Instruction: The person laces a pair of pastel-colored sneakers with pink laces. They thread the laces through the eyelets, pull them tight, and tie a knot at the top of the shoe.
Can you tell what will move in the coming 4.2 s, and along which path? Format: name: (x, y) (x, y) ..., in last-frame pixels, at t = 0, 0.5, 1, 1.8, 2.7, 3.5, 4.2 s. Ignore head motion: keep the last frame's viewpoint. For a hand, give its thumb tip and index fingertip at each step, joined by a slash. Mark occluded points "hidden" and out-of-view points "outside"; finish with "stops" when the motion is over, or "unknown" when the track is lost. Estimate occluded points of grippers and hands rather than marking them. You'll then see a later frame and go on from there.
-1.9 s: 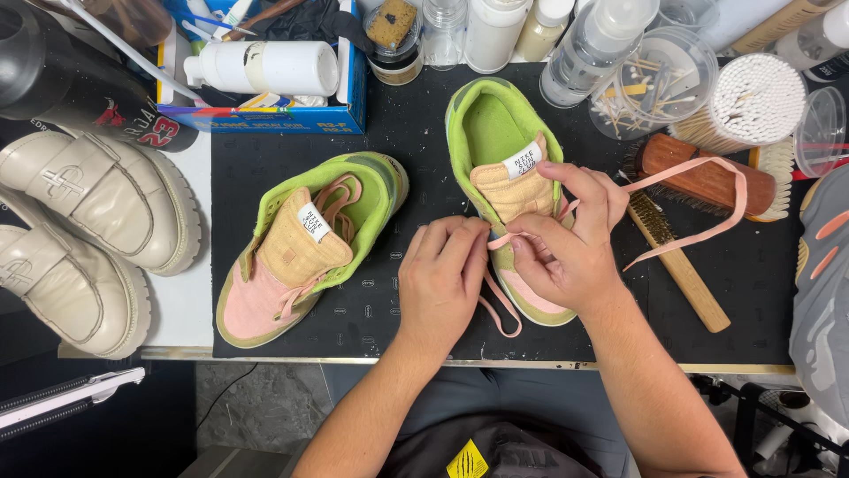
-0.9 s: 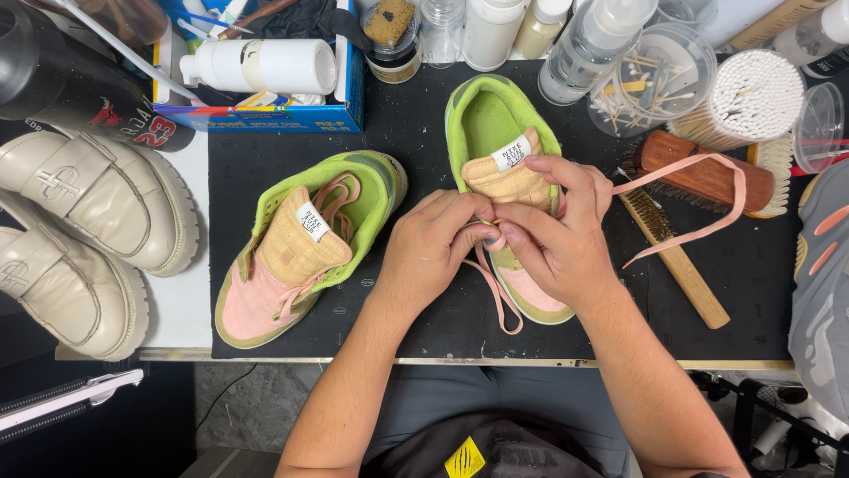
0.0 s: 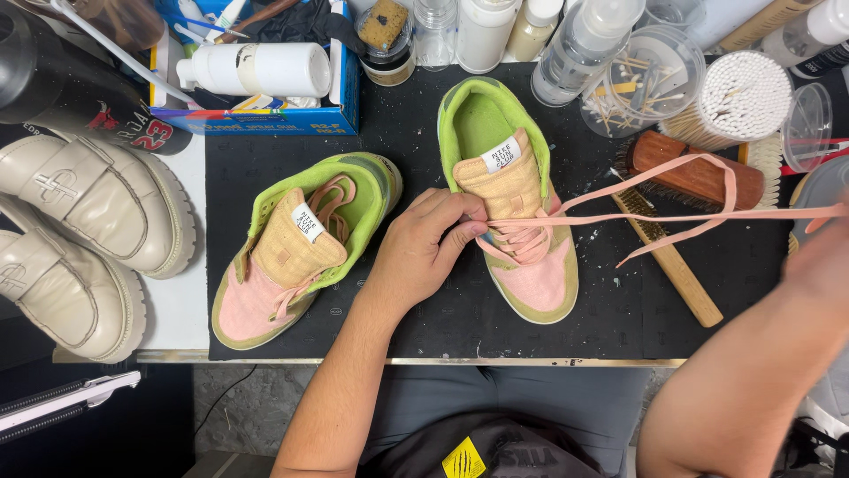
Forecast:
left hand: (483, 227)/(478, 217) (485, 226)/(481, 213) (520, 266)/(482, 222) (525, 235)/(524, 213) (486, 238)/(481, 223) (483, 233)/(478, 217) (475, 225)/(454, 209)
right hand: (819, 193)/(825, 181) (574, 218)/(576, 207) (653, 162)/(645, 167) (534, 227)/(540, 195) (535, 198)/(553, 188) (568, 184)/(610, 189) (600, 180)/(639, 186)

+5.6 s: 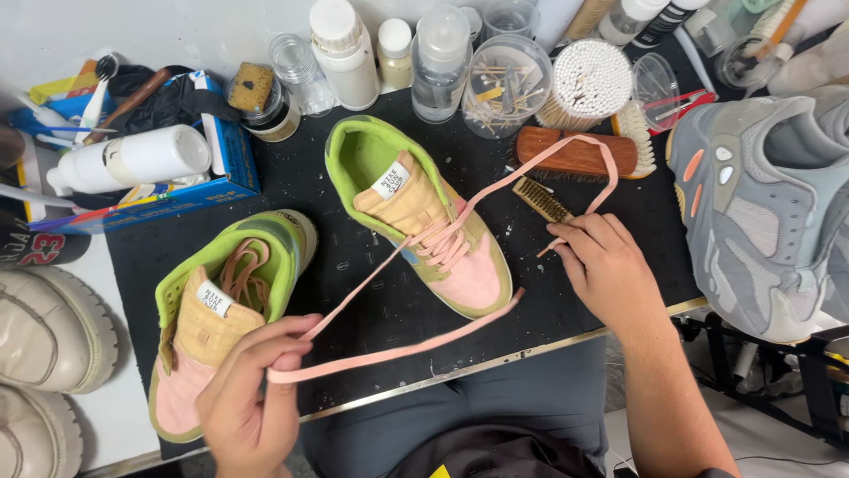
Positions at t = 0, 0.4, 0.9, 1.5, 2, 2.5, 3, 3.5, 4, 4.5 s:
pink shoelace: (438, 239) (442, 240) (457, 231) (450, 238) (432, 237) (442, 236) (435, 247) stops
left hand: (295, 346)/(300, 339) (279, 347)/(275, 329) (441, 221)/(436, 208) (440, 221)/(436, 208) (228, 235)/(242, 234) outside (403, 207)/(393, 191) (426, 228)/(422, 211) (420, 214)/(414, 206) (414, 202)/(405, 196)
right hand: (560, 249)/(551, 229) (548, 242)/(551, 236) (472, 202)/(470, 192) (440, 218)/(441, 189) (464, 223)/(440, 194) (469, 219)/(437, 197) (457, 228)/(438, 223) (444, 226)/(446, 217) (448, 222)/(449, 218) (456, 227)/(450, 220)

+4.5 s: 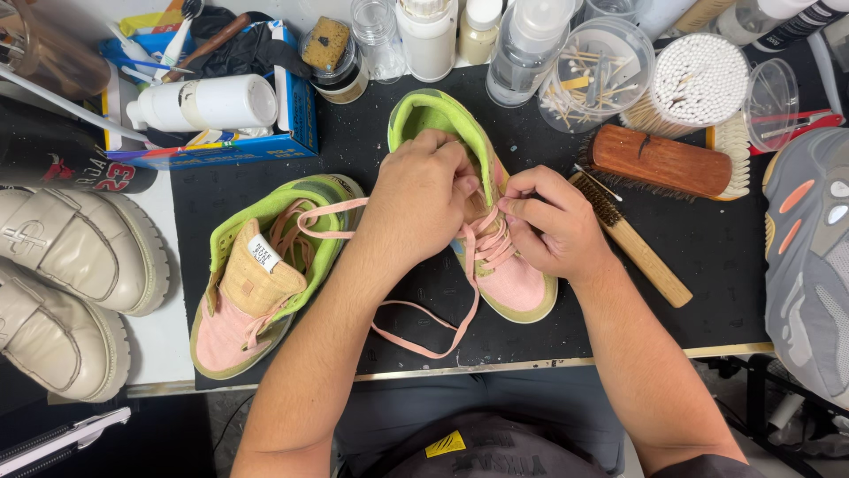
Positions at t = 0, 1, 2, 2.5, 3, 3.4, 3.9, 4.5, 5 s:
pink shoelace: (488, 235) (501, 233) (496, 233) (498, 230) (505, 232) (504, 234) (502, 236) stops
left hand: (471, 183)/(462, 175) (477, 190)/(446, 192) (480, 224)/(479, 158) (482, 212)/(482, 156) (509, 238)/(504, 216) (491, 218)/(492, 210) (495, 222)/(498, 214) stops
right hand: (510, 216)/(506, 207) (520, 202)/(516, 185) (524, 217)/(531, 210) (525, 225)/(531, 208) (524, 230)/(531, 206) (526, 215)/(527, 206) (530, 206)/(527, 204) (521, 210)/(524, 205) (520, 214)/(524, 205)

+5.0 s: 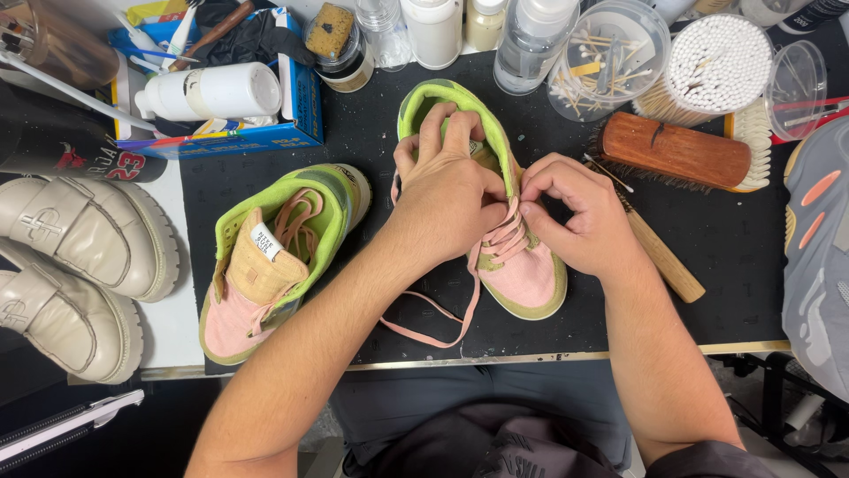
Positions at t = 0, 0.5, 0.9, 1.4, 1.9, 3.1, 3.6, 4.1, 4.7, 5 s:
left hand: (497, 224)/(500, 210) (495, 229)/(493, 207) (490, 216)/(485, 200) (492, 221)/(489, 208) (464, 218)/(465, 193) (487, 146)/(481, 98) (481, 158)/(487, 125) (488, 150)/(498, 125) (489, 149)/(498, 124) (501, 168)/(507, 134)
right hand: (526, 210)/(529, 201) (519, 217)/(524, 204) (517, 220)/(520, 206) (516, 219)/(518, 207) (522, 211)/(521, 196) (522, 225)/(506, 191) (515, 213)/(503, 193) (517, 212)/(499, 201) (527, 216)/(520, 206) (535, 204)/(534, 197)

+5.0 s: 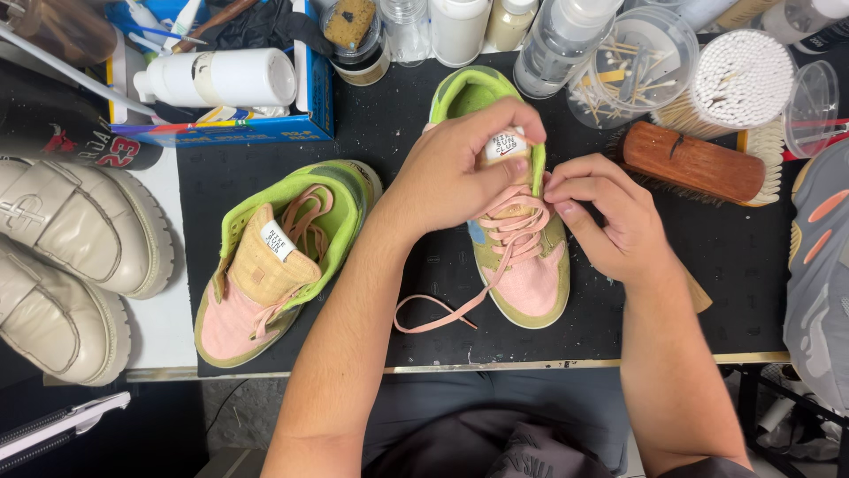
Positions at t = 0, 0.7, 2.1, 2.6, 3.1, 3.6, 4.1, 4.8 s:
left hand: (526, 163)/(535, 128) (510, 213)/(524, 192) (534, 215)/(532, 206) (533, 216)/(530, 206) (518, 216)/(512, 198) (514, 199)/(511, 185) (502, 154)/(489, 113) (523, 152)/(521, 141)
right hand: (553, 202)/(554, 194) (549, 198)/(549, 197) (539, 209)/(547, 201) (538, 204)/(548, 199) (536, 202)/(552, 199) (538, 206)/(550, 200) (539, 207)/(544, 195) (502, 273)/(558, 206)

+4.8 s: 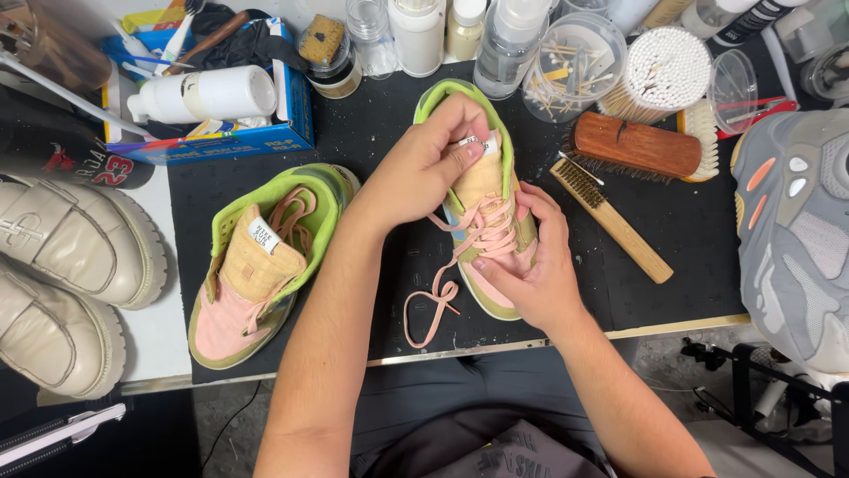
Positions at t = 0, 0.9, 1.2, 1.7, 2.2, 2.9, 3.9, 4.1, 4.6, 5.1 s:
pink shoelace: (487, 228) (490, 227) (487, 221) (471, 218) (473, 232) (494, 234) (488, 227) (489, 226) (491, 225) (483, 227)
left hand: (481, 148)/(478, 139) (480, 212)/(465, 205) (390, 206)/(381, 261) (32, 342)/(142, 374) (19, 371)/(64, 350) (519, 295)/(502, 278) (473, 185)/(490, 149) (476, 185)/(493, 146) (475, 195)/(496, 152) (483, 173)/(506, 134)
right hand: (477, 263)/(519, 196) (474, 256)/(522, 198) (476, 257)/(524, 198) (482, 238)/(501, 192) (549, 245)/(543, 210) (530, 295)/(522, 280) (509, 200)/(511, 190) (507, 207)/(510, 199) (515, 203)/(504, 182) (489, 209)/(478, 188)

